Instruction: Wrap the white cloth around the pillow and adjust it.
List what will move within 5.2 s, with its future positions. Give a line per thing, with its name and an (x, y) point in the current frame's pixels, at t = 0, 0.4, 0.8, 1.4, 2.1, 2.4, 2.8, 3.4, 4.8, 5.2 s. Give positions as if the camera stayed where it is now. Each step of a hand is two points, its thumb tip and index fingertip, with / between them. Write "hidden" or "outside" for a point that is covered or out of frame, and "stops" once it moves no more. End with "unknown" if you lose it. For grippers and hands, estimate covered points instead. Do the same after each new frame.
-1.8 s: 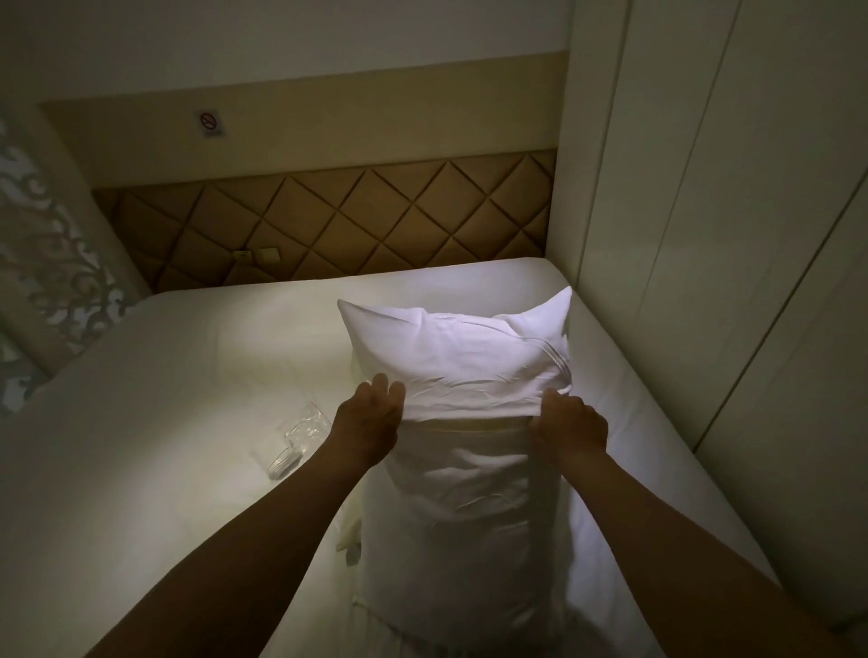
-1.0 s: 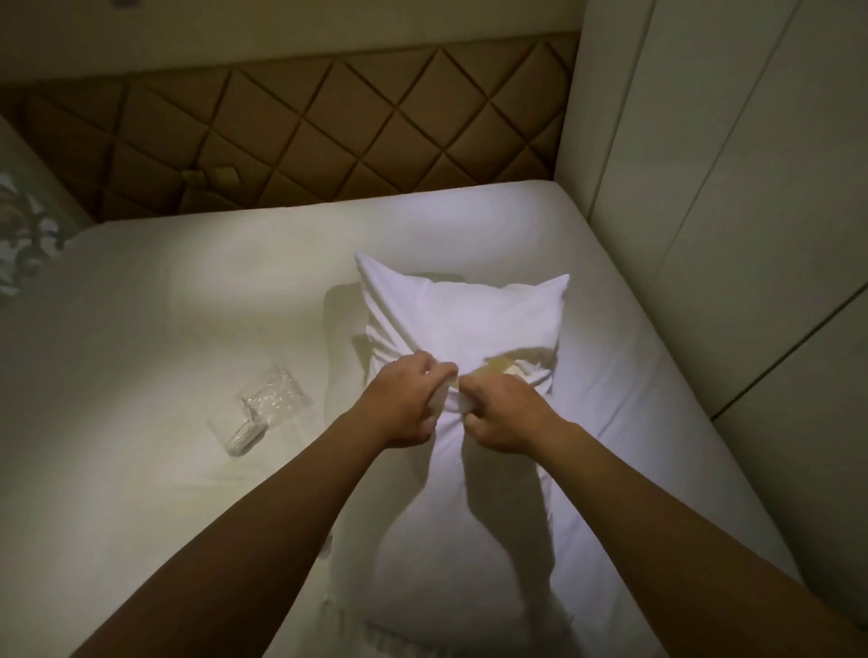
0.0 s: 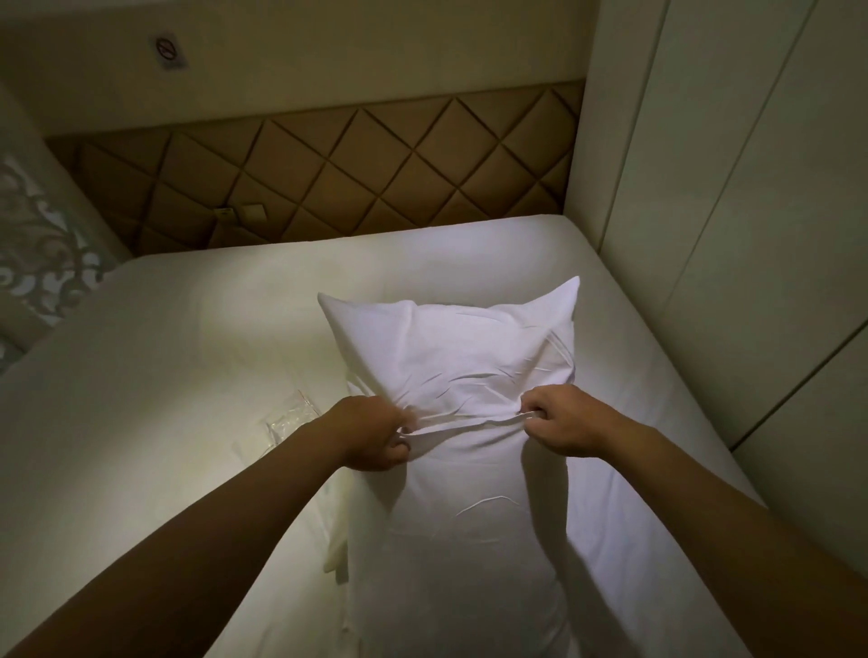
pillow in white pillowcase: (458, 478) (458, 481) (459, 469) (452, 441) (458, 429) (461, 421) (470, 430) (407, 358) (378, 386) (382, 328)
left hand: (408, 440)/(412, 426) (416, 429)/(391, 434) (418, 410)/(394, 426) (416, 370)/(398, 365) (461, 416)/(445, 394) (458, 409)/(446, 386) (455, 408)/(445, 384) (344, 310)/(361, 312) (261, 381)/(254, 364) (245, 214)/(277, 181)
right hand: (527, 418)/(538, 426) (523, 435)/(533, 442) (529, 411)/(551, 431) (513, 351)/(519, 355) (459, 412)/(474, 382) (461, 400)/(473, 378) (506, 400)/(550, 415) (414, 324)/(412, 303) (369, 442)/(352, 388) (413, 265)/(447, 46)

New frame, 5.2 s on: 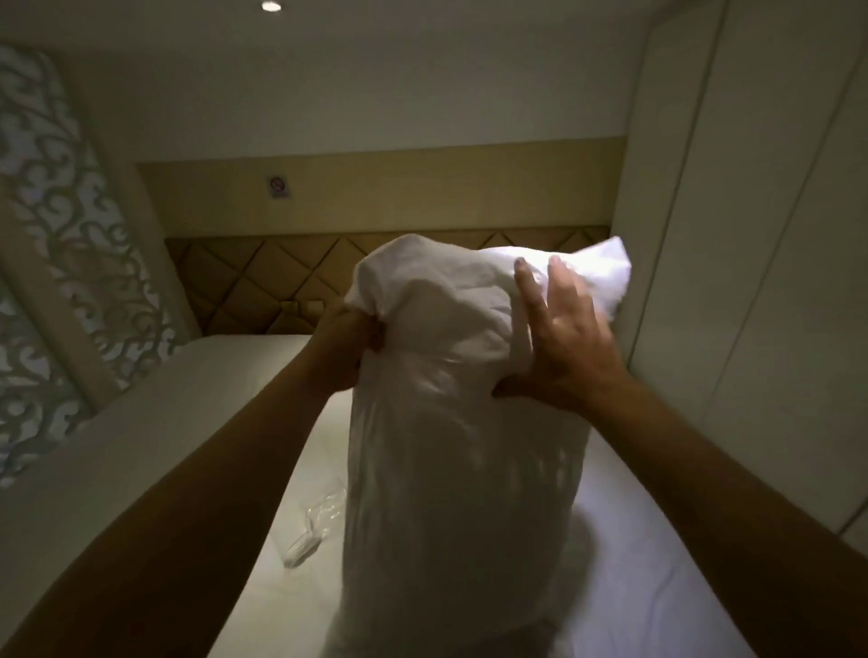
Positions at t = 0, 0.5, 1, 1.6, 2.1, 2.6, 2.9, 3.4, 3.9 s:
pillow in white pillowcase: (464, 434) (504, 490) (484, 492) (520, 398) (570, 481) (609, 498) (622, 453) (554, 391) (515, 340)
left hand: (379, 343)/(396, 319) (454, 355)/(452, 328) (351, 523)/(339, 513) (325, 415)/(337, 443) (409, 358)/(390, 370) (454, 342)/(432, 351) (474, 314)/(448, 321) (463, 323)/(454, 333) (451, 306)/(440, 314)
right hand: (490, 388)/(528, 256) (534, 387)/(544, 369) (479, 358)/(511, 356) (631, 221)/(660, 234) (702, 356)/(722, 376) (772, 400)/(784, 424) (796, 373)/(806, 401) (647, 341)/(651, 360) (583, 310)/(593, 317)

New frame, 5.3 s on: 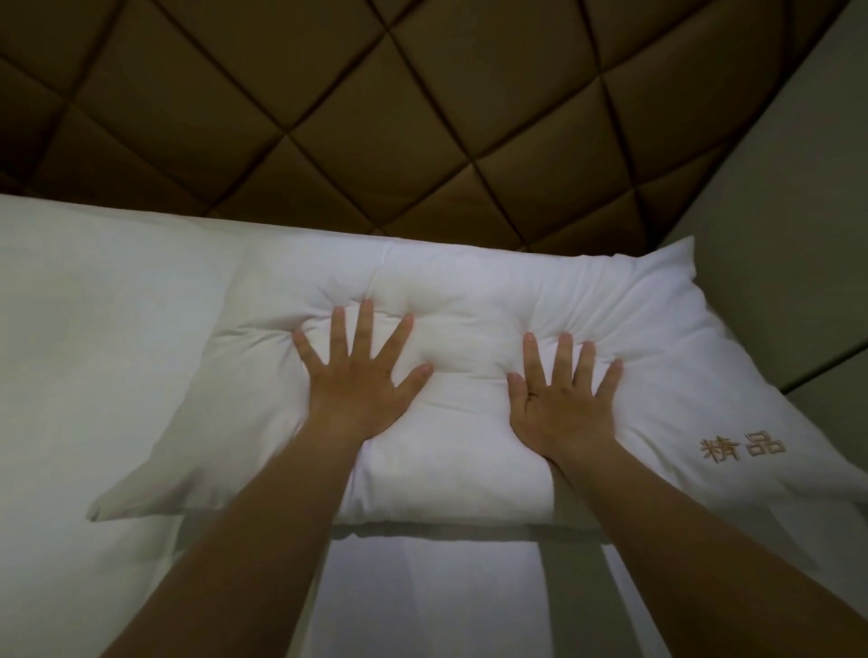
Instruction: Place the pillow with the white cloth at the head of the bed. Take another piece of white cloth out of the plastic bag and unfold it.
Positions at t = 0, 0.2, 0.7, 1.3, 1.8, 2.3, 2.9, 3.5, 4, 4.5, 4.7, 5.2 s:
pillow in white pillowcase: (475, 380) (479, 390) (477, 341) stops
left hand: (424, 365)/(399, 308) (429, 392)/(398, 328) outside/(386, 553) unknown
right hand: (512, 374)/(534, 331) (518, 393)/(536, 355) outside/(555, 585) unknown

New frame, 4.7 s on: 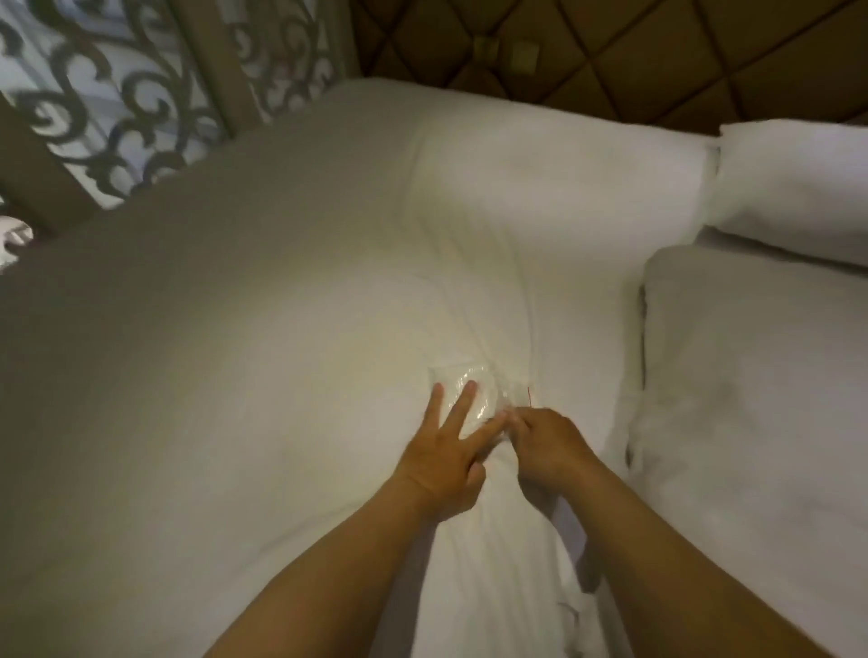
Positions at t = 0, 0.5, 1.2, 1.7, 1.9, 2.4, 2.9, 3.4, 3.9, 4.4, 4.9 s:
clear plastic bag: (477, 396) (728, 563) hidden hidden hidden hidden hidden hidden hidden hidden hidden
white pillowcase cloth: (464, 393) (695, 583) hidden hidden hidden hidden hidden hidden hidden hidden hidden
left hand: (480, 457)/(504, 413) (589, 400)/(642, 448) unknown

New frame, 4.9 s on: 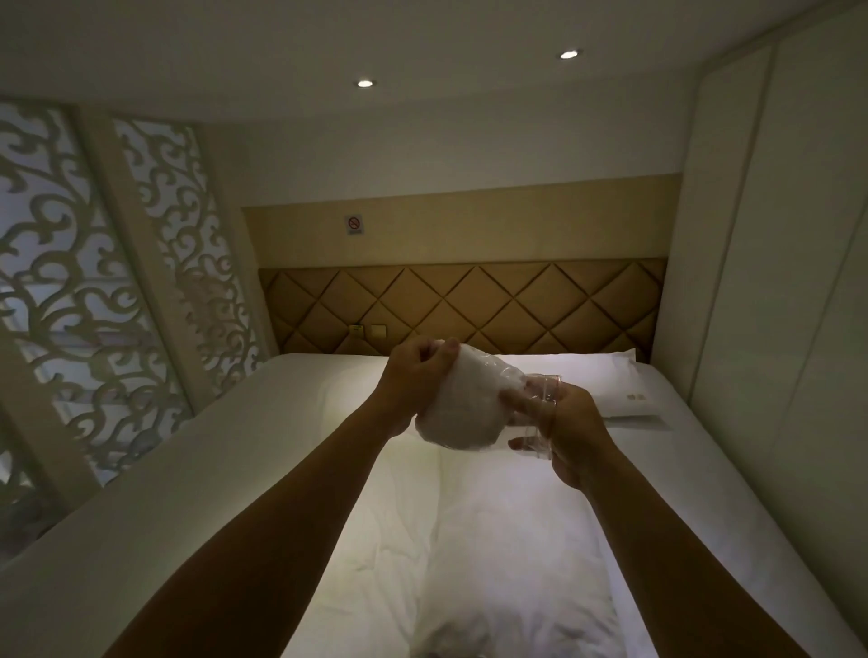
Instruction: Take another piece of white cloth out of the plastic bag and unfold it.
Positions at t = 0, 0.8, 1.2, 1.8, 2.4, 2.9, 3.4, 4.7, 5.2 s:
clear plastic bag: (486, 400) (448, 373) (422, 405) (394, 530) (331, 554) (333, 580) hidden hidden (333, 599)
white pillowcase cloth: (468, 397) (524, 380) (533, 396) (523, 494) (507, 578) (445, 555) (462, 457) (524, 422) (481, 474)
left hand: (451, 339)/(448, 364) (373, 338)/(385, 348) (359, 349)/(364, 374) (396, 473)/(391, 474) (306, 533)/(293, 550) (320, 532)/(290, 539) (476, 477)/(459, 424) (491, 354)/(507, 379) (467, 351)/(482, 374)
right hand: (502, 391)/(510, 382) (564, 393)/(568, 392) (558, 406)/(562, 402) (550, 498)/(554, 499) (534, 579)/(536, 583) (467, 550)/(471, 555) (479, 454)/(487, 459) (536, 406)/(534, 413) (553, 372)/(541, 394)

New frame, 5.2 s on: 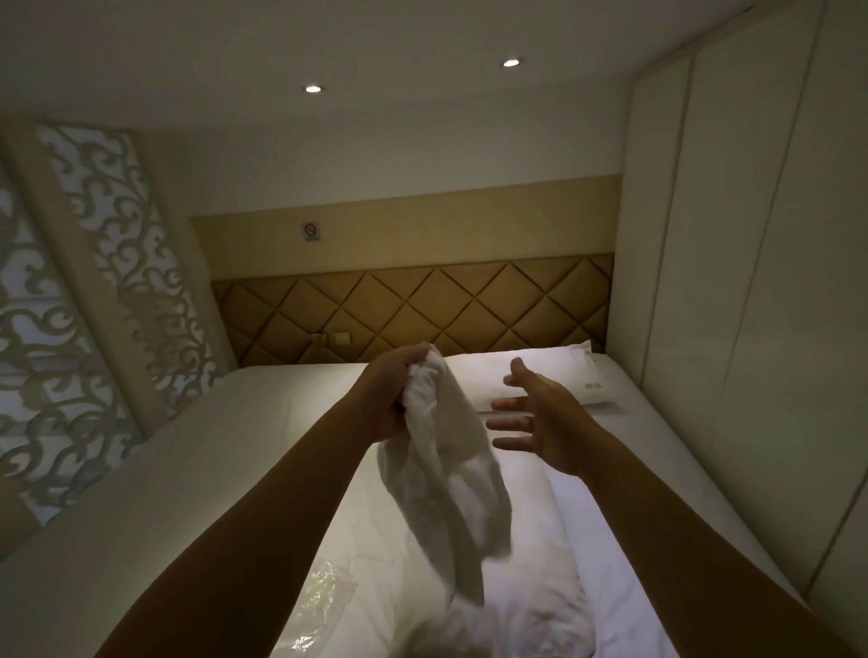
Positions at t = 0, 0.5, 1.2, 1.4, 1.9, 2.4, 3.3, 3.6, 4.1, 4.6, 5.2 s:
white pillowcase cloth: (445, 468) (425, 441) (425, 411) (438, 422) (452, 463) (465, 413) (520, 472) (546, 483) (588, 451) (632, 407) (598, 485)
left hand: (426, 350)/(441, 372) (442, 310)/(443, 309) (413, 286)/(409, 282) (422, 293)/(402, 304) (415, 365)/(402, 356) (343, 361)/(335, 348) (438, 271)/(429, 262) (554, 290)/(554, 279) (557, 334)/(547, 324) (566, 412)/(556, 397) (417, 359)/(419, 370)
right hand: (508, 365)/(499, 387) (455, 386)/(470, 363) (454, 384)/(464, 395) (492, 347)/(492, 358) (511, 315)/(510, 322) (583, 296)/(587, 310) (617, 410)/(622, 385) (542, 293)/(534, 282) (575, 272)/(555, 265) (700, 185)/(679, 196) (697, 348)/(692, 367)

